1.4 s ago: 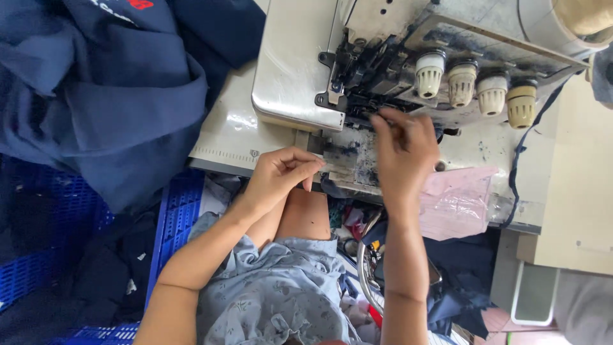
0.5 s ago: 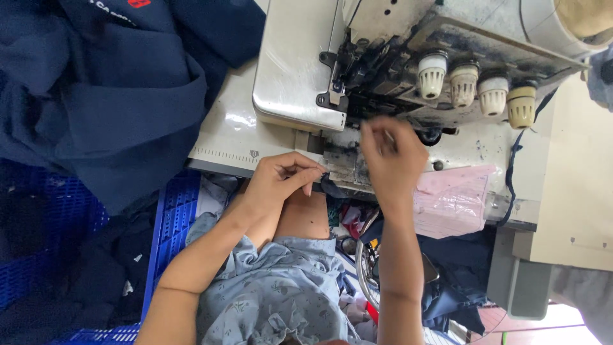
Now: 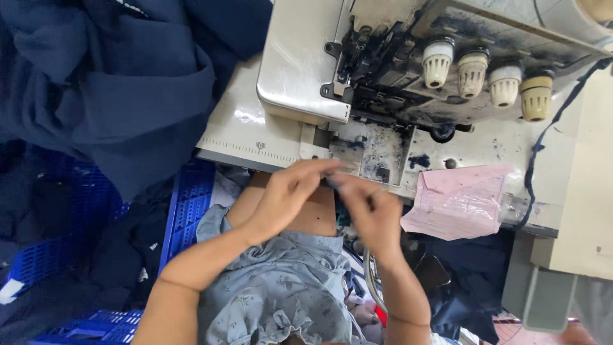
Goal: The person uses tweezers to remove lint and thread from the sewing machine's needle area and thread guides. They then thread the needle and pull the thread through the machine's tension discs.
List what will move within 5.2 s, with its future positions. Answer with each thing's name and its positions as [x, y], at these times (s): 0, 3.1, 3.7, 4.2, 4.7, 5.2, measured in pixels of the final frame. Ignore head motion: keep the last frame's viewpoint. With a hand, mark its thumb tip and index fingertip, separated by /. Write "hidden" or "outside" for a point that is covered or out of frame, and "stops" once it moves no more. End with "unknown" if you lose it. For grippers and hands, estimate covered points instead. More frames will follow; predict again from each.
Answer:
metal tweezers: [369, 201] hidden [396, 178] [403, 162] [405, 168] [411, 158]
thin dark sewing thread: [335, 172] [359, 183] [375, 159] [390, 138] [374, 139] [371, 122]
left hand: [320, 170]/[339, 163] [351, 189]/[349, 185] [344, 177]/[330, 179] [373, 160]/[388, 134] [375, 130]/[375, 130] [363, 119]/[367, 111]
right hand: [339, 185]/[336, 177] [384, 203]/[381, 180] [396, 149]/[393, 155] [380, 149]/[391, 134] [373, 140]/[390, 131] [376, 134]/[376, 136]

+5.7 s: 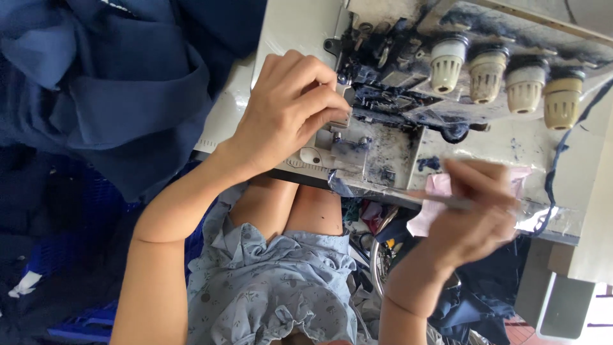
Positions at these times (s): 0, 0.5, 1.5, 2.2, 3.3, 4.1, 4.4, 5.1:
metal tweezers: [445, 200] [437, 193] [382, 194] [401, 147] [398, 145] stops
thin dark sewing thread: [351, 115] [352, 117] [352, 127] [360, 96] stops
left hand: [351, 109]/[340, 110] [355, 115]/[344, 109] [358, 119]/[347, 112] [344, 93]/[338, 95] stops
right hand: [491, 195]/[448, 169] [489, 224]/[444, 189] [369, 187]/[372, 185] [386, 137]/[391, 135] stops

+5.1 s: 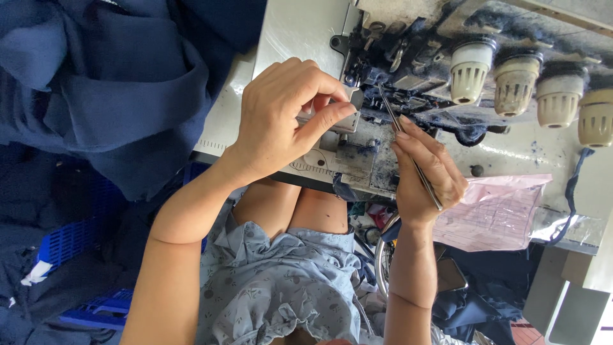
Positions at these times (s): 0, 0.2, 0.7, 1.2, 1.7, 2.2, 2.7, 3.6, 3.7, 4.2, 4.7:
metal tweezers: [411, 149] [414, 146] [420, 143] [420, 145] [409, 146] [400, 163] [409, 182] [400, 180] [401, 181] [442, 150] [439, 146]
thin dark sewing thread: [368, 103] [368, 102] [368, 102] [367, 102] [364, 103] [363, 98] [368, 121] [356, 121] [356, 121] [371, 97] [364, 92]
left hand: [353, 101]/[340, 104] [353, 101]/[340, 104] [353, 102]/[339, 104] [354, 101]/[338, 103] [353, 103]/[338, 104] [355, 99]/[351, 99] [366, 117]/[362, 113] [353, 124]/[359, 112] [352, 120]/[358, 111] [349, 90]/[346, 88] [348, 87]/[335, 85]
right hand: [391, 138]/[400, 137] [398, 137]/[405, 135] [404, 137]/[409, 134] [401, 138]/[410, 130] [395, 141]/[404, 139] [385, 150]/[389, 149] [396, 185]/[409, 177] [383, 173]/[390, 173] [388, 174]/[393, 174] [426, 136]/[426, 129] [413, 125]/[416, 116]

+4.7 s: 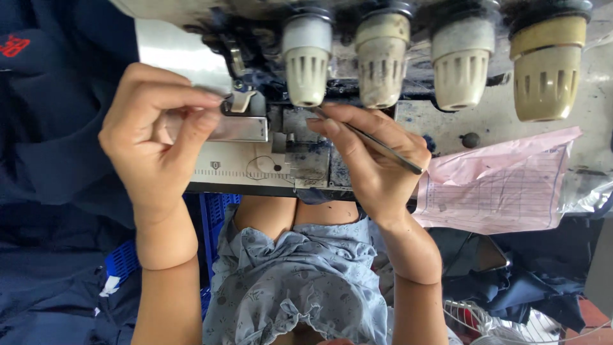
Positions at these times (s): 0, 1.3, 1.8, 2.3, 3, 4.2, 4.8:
metal tweezers: [367, 140] [360, 138] [357, 139] [354, 138] [355, 144] [365, 149] [371, 146]
thin dark sewing thread: [244, 101] [233, 103] [232, 103] [232, 103] [223, 106] [219, 111] [218, 110]
left hand: [215, 103]/[211, 100] [209, 107]/[202, 102] [210, 109]/[202, 105] [210, 108]/[199, 104] [211, 111]/[197, 107] [207, 113]/[193, 110] [206, 111]/[194, 109]
right hand: [328, 121]/[329, 109] [323, 125]/[324, 116] [322, 129]/[327, 124] [322, 130]/[325, 119] [326, 130]/[329, 120] [325, 132]/[328, 113] [330, 123]/[334, 111]

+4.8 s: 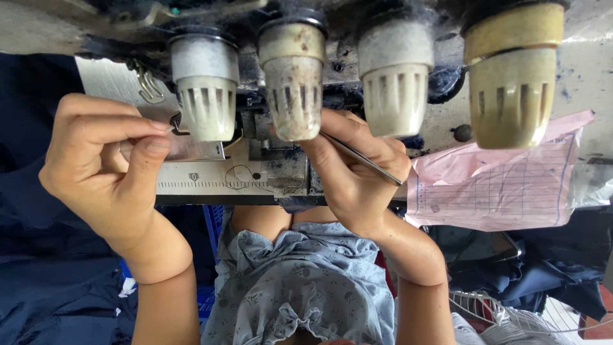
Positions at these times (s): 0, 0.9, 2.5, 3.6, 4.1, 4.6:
metal tweezers: [350, 153] [375, 140] [410, 197] [463, 259] [439, 269] [326, 190]
thin dark sewing thread: [176, 128] [252, 68] outside hidden hidden outside
hinged sewing machine front cover: [306, 201] [306, 201] [306, 201] [306, 201] [306, 201] [295, 187]
left hand: [163, 131]/[155, 127] [243, 65]/[241, 63] outside unknown
right hand: [303, 130]/[306, 118] [365, 136]/[375, 110] [407, 205]/[407, 189] [464, 262]/[463, 253] [466, 253]/[433, 252] [324, 153]/[317, 161]

